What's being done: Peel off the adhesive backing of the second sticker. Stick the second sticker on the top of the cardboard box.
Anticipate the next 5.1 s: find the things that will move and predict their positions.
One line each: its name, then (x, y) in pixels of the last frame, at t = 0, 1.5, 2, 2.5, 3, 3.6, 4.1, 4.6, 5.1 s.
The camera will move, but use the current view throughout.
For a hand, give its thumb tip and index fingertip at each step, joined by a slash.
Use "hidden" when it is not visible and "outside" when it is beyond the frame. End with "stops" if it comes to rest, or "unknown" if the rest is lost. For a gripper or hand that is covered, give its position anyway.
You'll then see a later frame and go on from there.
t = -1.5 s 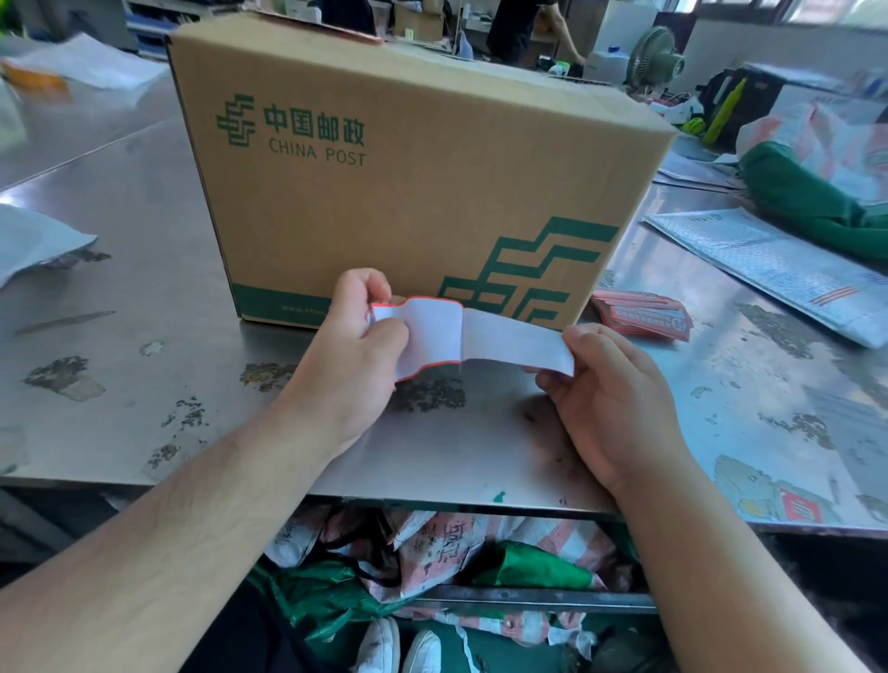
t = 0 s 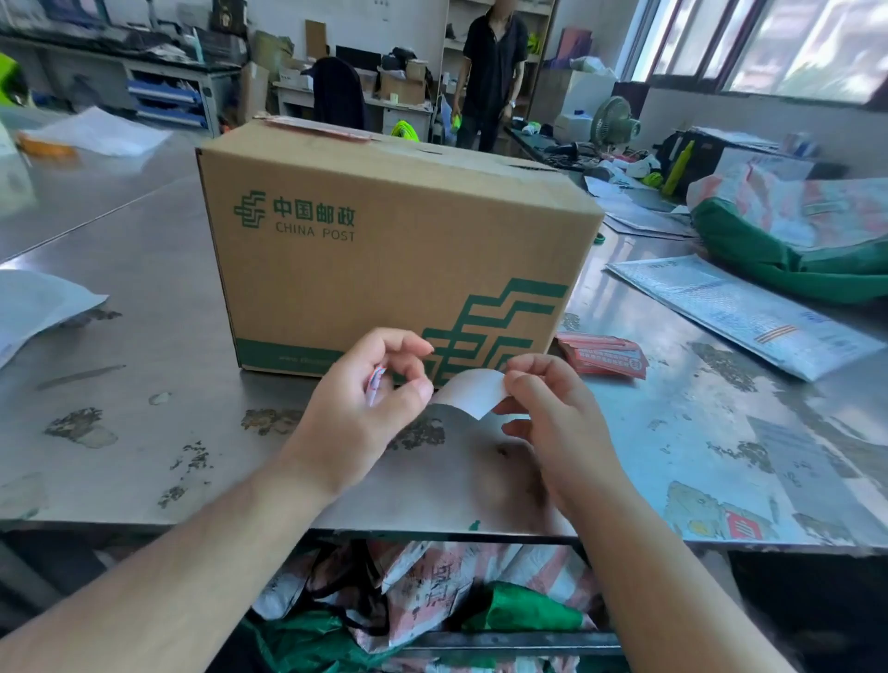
red and white seal sticker: (469, 393) (387, 321) (374, 244) (367, 134) (423, 94) (414, 147) (417, 154) (417, 160) (413, 162)
white red-edged backing paper: (376, 384) (315, 446) hidden hidden hidden hidden hidden hidden hidden
left hand: (426, 387)/(431, 354) (356, 325)/(376, 339) (278, 260)/(325, 285) (293, 85)/(313, 144) (389, 59)/(360, 98) (397, 124)/(356, 140) (402, 131)/(360, 146) (401, 140)/(359, 149) (394, 138)/(349, 144)
right hand: (509, 377)/(505, 373) (438, 341)/(430, 373) (437, 239)/(429, 287) (428, 130)/(424, 177) (464, 91)/(453, 115) (455, 129)/(467, 155) (457, 127)/(472, 151) (450, 146)/(466, 148) (459, 143)/(481, 138)

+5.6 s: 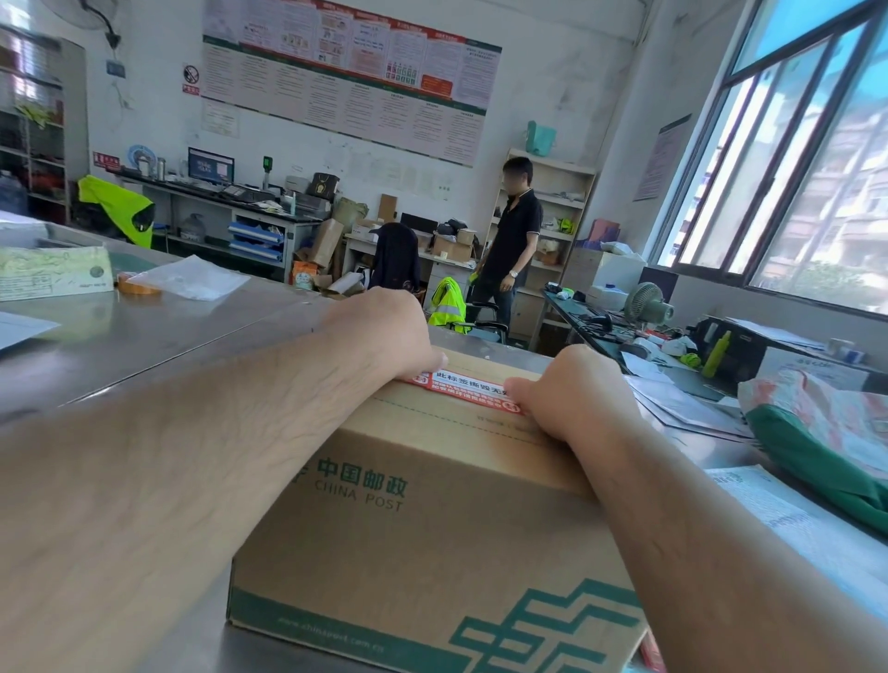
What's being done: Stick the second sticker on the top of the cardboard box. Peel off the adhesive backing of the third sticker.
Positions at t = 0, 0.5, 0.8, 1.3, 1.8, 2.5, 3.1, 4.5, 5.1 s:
left hand: (445, 359)/(398, 352) (445, 367)/(395, 364) (446, 368)/(394, 367) (447, 360)/(379, 356) (406, 356)/(331, 349) (327, 352)/(285, 376) (519, 644)/outside outside outside
right hand: (513, 380)/(550, 392) (501, 390)/(540, 407) (499, 393)/(536, 405) (506, 383)/(555, 406) (498, 390)/(534, 405) (482, 410)/(516, 410) outside (688, 639)/(742, 645) (687, 639)/(751, 658)

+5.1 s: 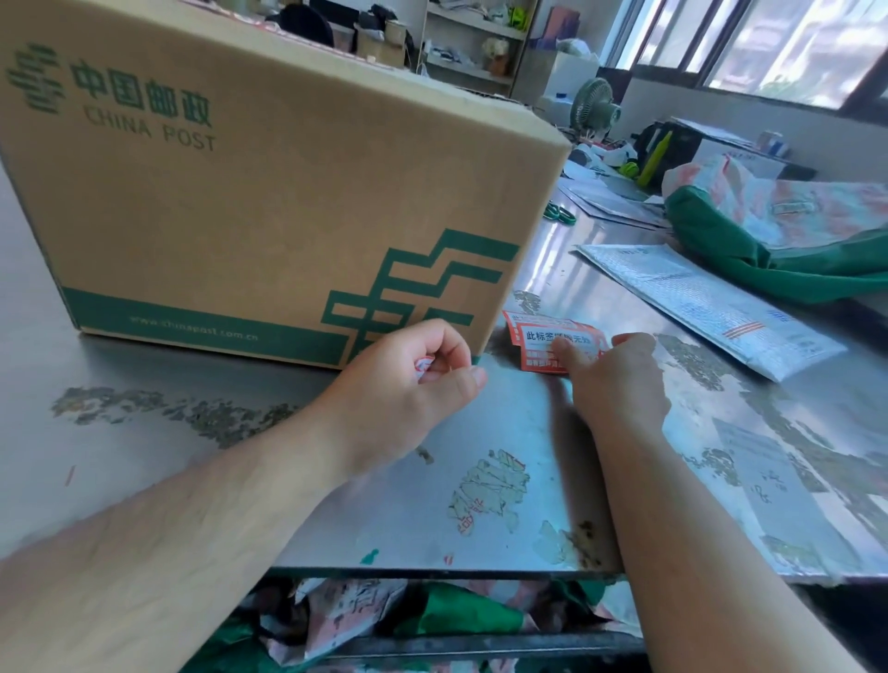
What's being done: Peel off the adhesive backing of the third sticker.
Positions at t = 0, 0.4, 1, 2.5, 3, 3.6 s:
white red-edged backing paper: (423, 366) (416, 360) (410, 359) (327, 362) (314, 354) (304, 356)
red and white seal sticker: (559, 347) (556, 352) (583, 328) (426, 378) (414, 366) (396, 374)
left hand: (484, 370)/(461, 384) (476, 365)/(455, 377) (473, 360)/(452, 373) (404, 356)/(377, 386) (387, 343)/(376, 377) (393, 336)/(391, 381)
right hand: (563, 334)/(615, 345) (575, 332)/(605, 344) (593, 329)/(591, 353) (454, 362)/(504, 360) (446, 379)/(406, 374) (451, 389)/(405, 365)

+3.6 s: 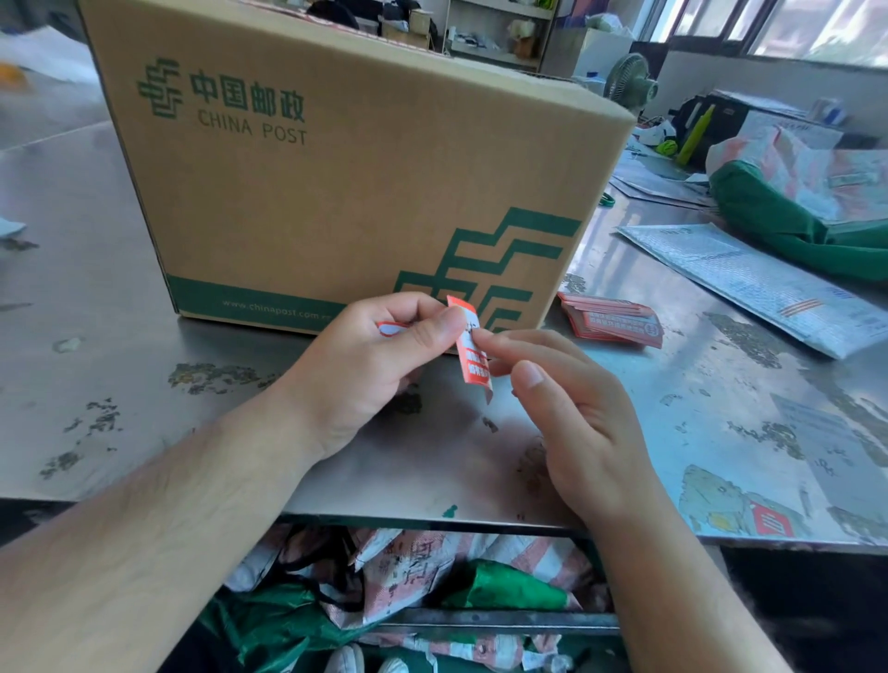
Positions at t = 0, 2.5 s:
red and white seal sticker: (472, 344) (479, 370)
left hand: (470, 308)/(469, 350) (462, 353)/(460, 362)

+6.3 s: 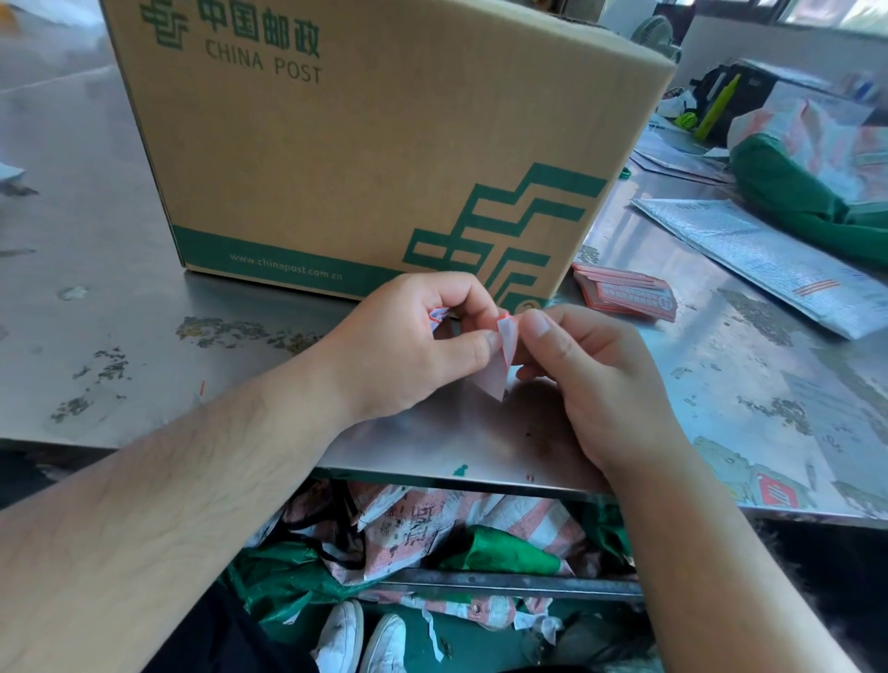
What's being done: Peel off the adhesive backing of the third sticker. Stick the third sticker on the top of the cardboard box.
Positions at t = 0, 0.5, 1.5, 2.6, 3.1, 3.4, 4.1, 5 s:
white red-edged backing paper: (438, 318) (400, 279) hidden hidden hidden hidden hidden hidden
red and white seal sticker: (498, 357) (533, 310) (518, 313) (551, 155) outside outside outside outside
white red-edged backing paper: hidden (486, 302) (443, 299) (419, 161) outside outside hidden hidden
left hand: (503, 335)/(495, 345) (458, 295)/(460, 300) (410, 290)/(415, 279) (529, 149)/(482, 173) outside outside outside outside
right hand: (524, 315)/(498, 345) (562, 298)/(543, 323) (570, 298)/(553, 320) (604, 143)/(649, 158) outside outside outside outside/(582, 6)

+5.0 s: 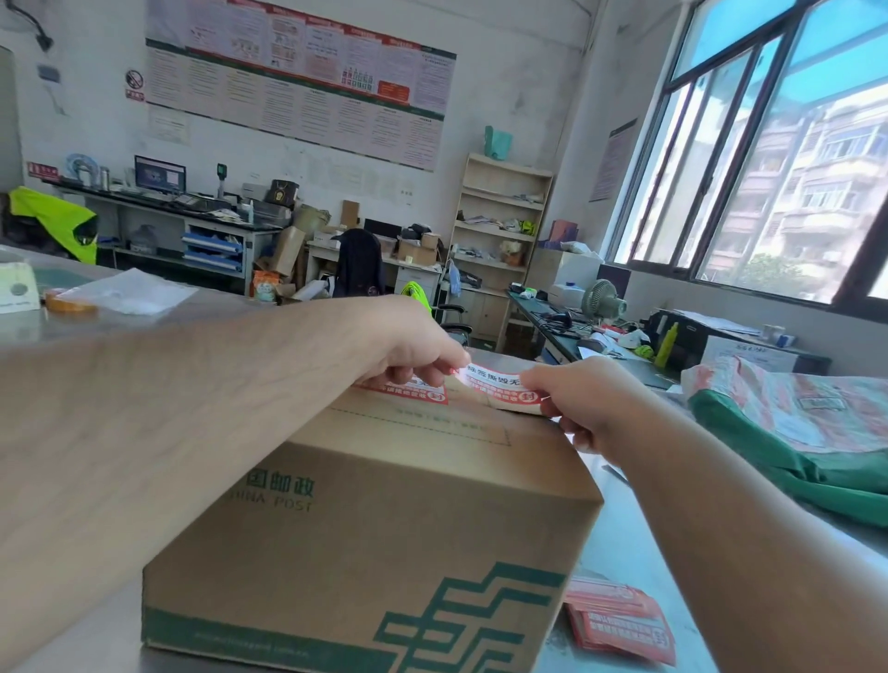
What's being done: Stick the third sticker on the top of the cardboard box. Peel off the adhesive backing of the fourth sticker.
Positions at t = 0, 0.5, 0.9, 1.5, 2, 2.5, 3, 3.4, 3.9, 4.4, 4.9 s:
red and white seal sticker: (499, 389) (495, 400) (490, 404) stops
white red-edged backing paper: hidden hidden hidden hidden hidden hidden (435, 483) outside outside outside outside
left hand: (465, 361)/(449, 376) (461, 383)/(436, 392) unknown
right hand: (522, 383)/(524, 398) (524, 390)/(542, 408) (518, 395)/(540, 414) (514, 394)/(555, 398) (510, 402)/(530, 414) (517, 410)/(547, 417) (579, 486)/(592, 516) (656, 633)/outside (615, 596)/(616, 573) (630, 601)/(659, 606) (619, 612)/(669, 610)

